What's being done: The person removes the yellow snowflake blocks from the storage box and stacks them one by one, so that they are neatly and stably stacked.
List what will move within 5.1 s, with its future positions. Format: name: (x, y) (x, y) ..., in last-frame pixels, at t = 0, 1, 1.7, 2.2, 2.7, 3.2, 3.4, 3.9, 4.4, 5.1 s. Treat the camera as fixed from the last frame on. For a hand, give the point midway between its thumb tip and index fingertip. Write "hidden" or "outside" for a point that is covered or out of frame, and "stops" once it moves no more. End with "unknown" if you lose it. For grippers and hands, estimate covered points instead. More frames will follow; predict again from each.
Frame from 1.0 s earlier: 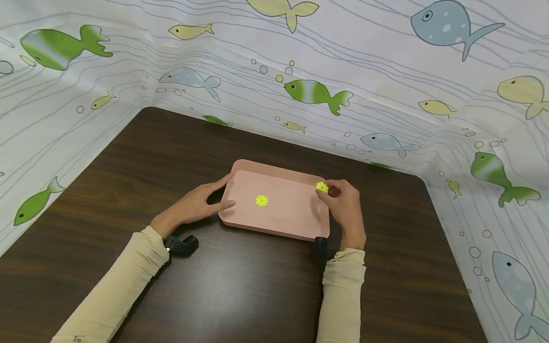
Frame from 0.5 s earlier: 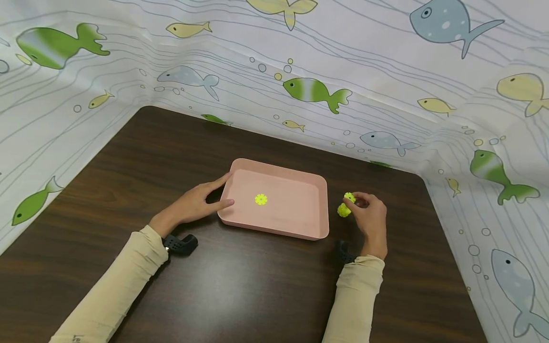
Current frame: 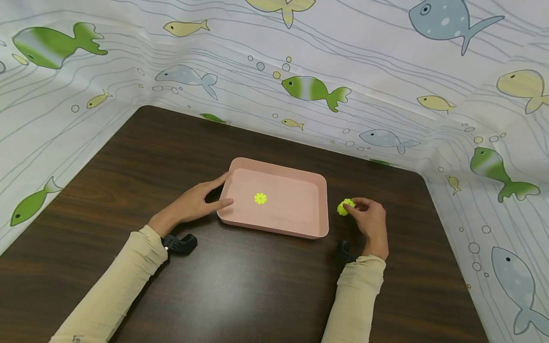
yellow snowflake block: (261, 198) (261, 198) (261, 198) (261, 198) (261, 198) (261, 198) (260, 197) (259, 197) (259, 198) (323, 184)
right hand: (346, 204) (344, 205) (343, 206) (345, 202) (305, 178) (251, 200) (253, 201) (253, 200) (254, 201) (318, 186)

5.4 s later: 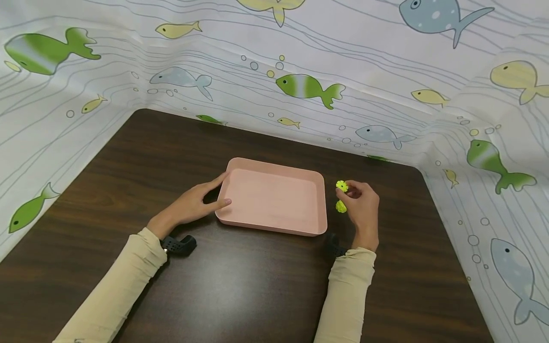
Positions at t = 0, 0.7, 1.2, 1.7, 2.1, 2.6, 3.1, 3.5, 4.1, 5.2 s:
yellow snowflake block: (341, 186) (349, 200) (346, 202) stops
right hand: (339, 189) (347, 201) (345, 203) (343, 203) (345, 198) (335, 206) stops

